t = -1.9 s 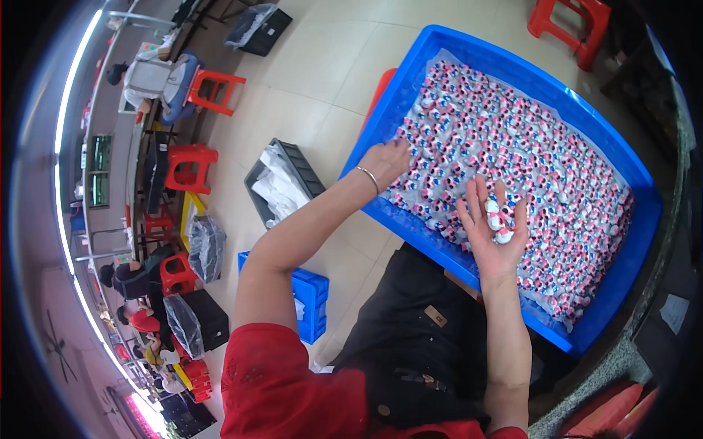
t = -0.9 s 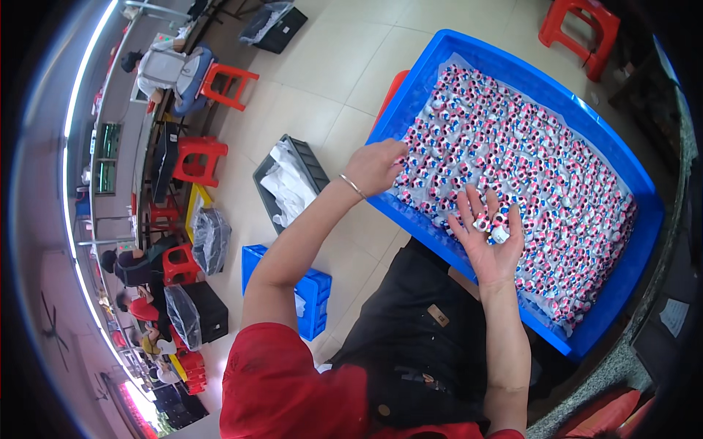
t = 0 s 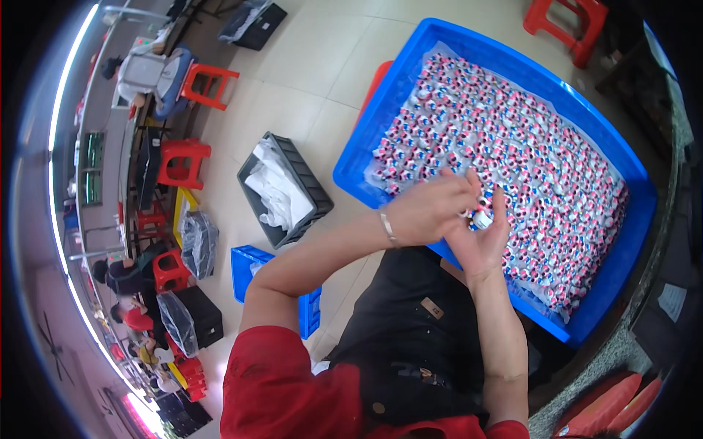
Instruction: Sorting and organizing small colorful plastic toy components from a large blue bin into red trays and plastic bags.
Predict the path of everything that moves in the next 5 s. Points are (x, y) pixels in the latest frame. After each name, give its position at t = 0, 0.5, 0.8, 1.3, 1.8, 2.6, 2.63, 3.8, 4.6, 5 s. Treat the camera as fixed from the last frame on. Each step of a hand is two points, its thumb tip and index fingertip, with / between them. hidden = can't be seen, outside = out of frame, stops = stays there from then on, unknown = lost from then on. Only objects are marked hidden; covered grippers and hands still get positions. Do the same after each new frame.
handful of small colorful toy parts: (482, 215) (494, 220) (492, 223) (488, 209) (478, 211) (495, 247) (496, 251) hidden hidden hidden
left hand: (461, 218)/(470, 207) (377, 167)/(386, 160) (380, 166)/(382, 163) (464, 222)/(475, 207) (446, 222)/(461, 214) (380, 162)/(382, 161) (382, 161)/(384, 160) (357, 268)/(353, 266) (388, 262)/(392, 270) (341, 274)/(349, 281)
right hand: (502, 190)/(470, 171) (511, 199)/(494, 188) (509, 199)/(489, 188) (504, 193)/(478, 182) (499, 197)/(480, 200) (509, 245)/(502, 231) (509, 252)/(504, 235) (587, 413)/(604, 403) (426, 240)/(417, 195) (453, 234)/(448, 179)

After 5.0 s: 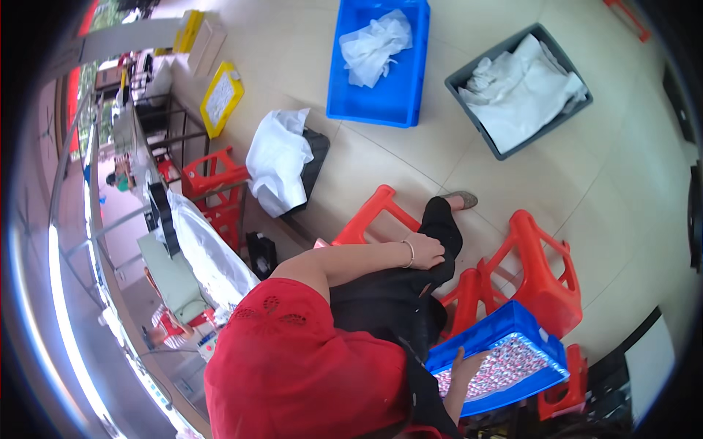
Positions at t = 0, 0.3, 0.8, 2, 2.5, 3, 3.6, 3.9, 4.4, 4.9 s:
thin translucent white liner sheet: (373, 48) (373, 48) (373, 48) (360, 55) (390, 105) (386, 94) (392, 82) (404, 88) (385, 87) (385, 87)
crumpled white liner sheet: hidden hidden hidden (356, 25) (372, 47) (366, 52) (388, 51) stops
left hand: (441, 262)/(433, 257) (422, 247)/(413, 247) (394, 180)/(394, 180) (377, 79)/(375, 71) (365, 75)/(357, 77) (362, 68)/(367, 57) (374, 115)/(386, 102) (367, 116)/(374, 110) (367, 94)/(370, 86) (478, 133)/(484, 127)
right hand: (461, 349)/(492, 349) (464, 353)/(495, 348) (505, 317)/(504, 322) (415, 98)/(420, 71) (400, 120)/(394, 119) (385, 105)/(379, 90) (436, 77)/(429, 76) (440, 111)/(435, 102) (517, 137)/(524, 140) (530, 141)/(529, 150)

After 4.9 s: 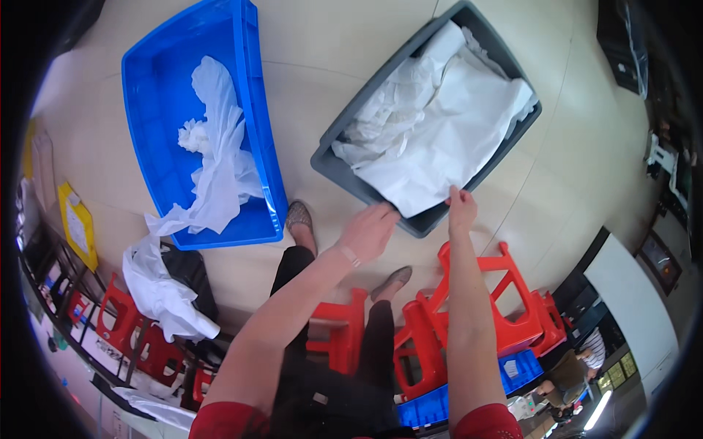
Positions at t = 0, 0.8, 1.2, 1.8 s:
large smooth white sheet: (450, 137) (463, 148) (464, 135) (447, 160)
left hand: (388, 231)/(396, 218) (422, 216)/(461, 201) (422, 191)/(443, 152) (375, 183)/(373, 168)
right hand: (455, 187)/(454, 195) (482, 166)/(476, 172) (465, 205)/(443, 197) (430, 230)/(430, 226)

